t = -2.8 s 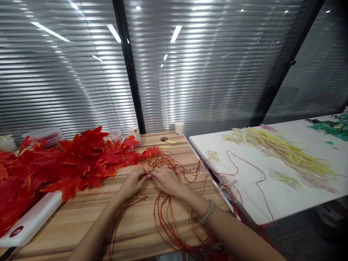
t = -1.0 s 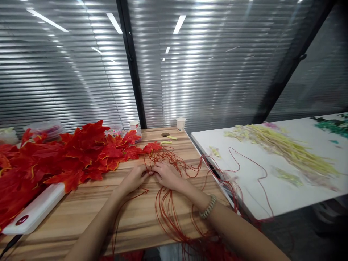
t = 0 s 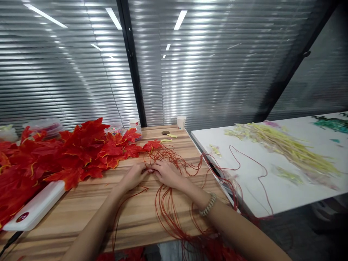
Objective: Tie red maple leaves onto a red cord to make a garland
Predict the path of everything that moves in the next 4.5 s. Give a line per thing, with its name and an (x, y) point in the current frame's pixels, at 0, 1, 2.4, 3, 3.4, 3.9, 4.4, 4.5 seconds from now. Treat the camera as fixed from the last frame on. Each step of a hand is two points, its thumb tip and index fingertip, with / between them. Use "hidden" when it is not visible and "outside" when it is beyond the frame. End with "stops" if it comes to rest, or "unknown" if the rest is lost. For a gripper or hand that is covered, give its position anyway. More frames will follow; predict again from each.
left hand: (152, 170)/(153, 171) (151, 170)/(152, 172) (151, 171)/(153, 172) (150, 166)/(150, 169) (150, 163)/(146, 169) (146, 160)/(144, 164) (149, 163)/(146, 167) (149, 163)/(146, 167)
right hand: (155, 171)/(150, 168) (154, 171)/(150, 169) (155, 171)/(149, 168) (154, 167)/(152, 168) (158, 160)/(154, 159) (156, 164)/(156, 153) (160, 161)/(158, 160) (160, 161)/(158, 160)

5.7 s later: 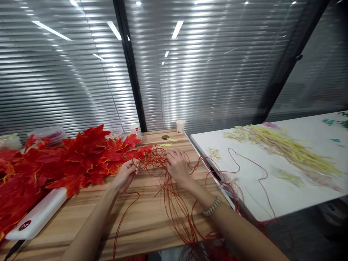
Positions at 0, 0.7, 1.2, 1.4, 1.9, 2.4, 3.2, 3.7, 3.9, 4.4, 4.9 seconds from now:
tangled red cord: (165, 171) (163, 175) (164, 174) (164, 174) (163, 175) (162, 174) (159, 174) stops
left hand: (140, 165)/(136, 167) (144, 169)/(147, 166) (147, 172)/(150, 170) (149, 172)/(151, 171) (151, 172)/(152, 174) (147, 167)/(148, 171) (139, 161)/(140, 164) (144, 164)/(145, 167) (144, 164)/(145, 167) (148, 168)/(148, 170) (146, 166)/(145, 169)
right hand: (167, 160)/(163, 159) (158, 166)/(154, 167) (154, 174)/(155, 176) (156, 172)/(157, 173) (156, 176)/(155, 175) (155, 173)/(157, 176) (156, 176)/(156, 176) (152, 172)/(152, 173) (154, 170)/(153, 172) (155, 169)/(154, 172) (154, 170)/(156, 178)

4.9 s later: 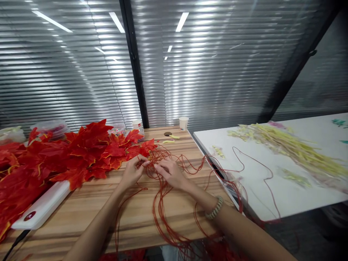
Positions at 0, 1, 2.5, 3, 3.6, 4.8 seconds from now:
right hand: (157, 166)/(159, 174) (158, 166)/(156, 168) (159, 164)/(158, 166) (157, 165)/(157, 168) (158, 165)/(157, 168) (160, 163)/(159, 165)

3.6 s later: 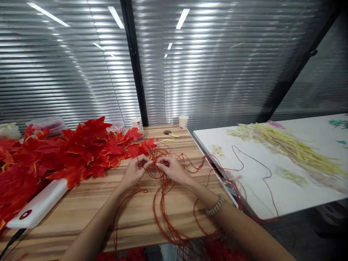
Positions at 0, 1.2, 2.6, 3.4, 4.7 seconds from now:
left hand: (153, 162)/(151, 165) (147, 159)/(147, 162) (137, 163)/(143, 158) (155, 171)/(152, 172) (126, 150)/(125, 156)
right hand: (157, 164)/(156, 167) (159, 161)/(159, 164) (166, 160)/(160, 160) (157, 175)/(156, 167) (160, 165)/(158, 166)

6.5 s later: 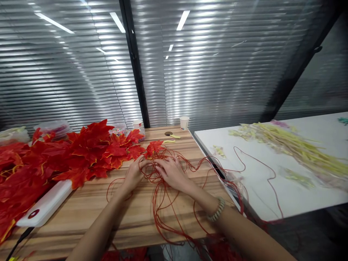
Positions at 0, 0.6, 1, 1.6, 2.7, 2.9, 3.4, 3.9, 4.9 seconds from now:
tangled red cord: (161, 174) (162, 174) (163, 173) (161, 174) (160, 178) (159, 177) (158, 175) (160, 174) (175, 162)
left hand: (149, 164)/(154, 164) (156, 169)/(157, 171) (152, 166)/(155, 168) (145, 161)/(148, 163) (125, 151)/(125, 152) (127, 152)/(127, 153) (143, 161)/(146, 157) (146, 164)/(149, 166) (119, 150)/(120, 149)
right hand: (158, 168)/(154, 163) (159, 166)/(157, 167) (162, 163)/(161, 164) (156, 172)/(158, 172) (163, 173)/(157, 176) (161, 173)/(157, 175) (156, 182)/(158, 178) (159, 174)/(160, 174) (181, 152)/(172, 149)

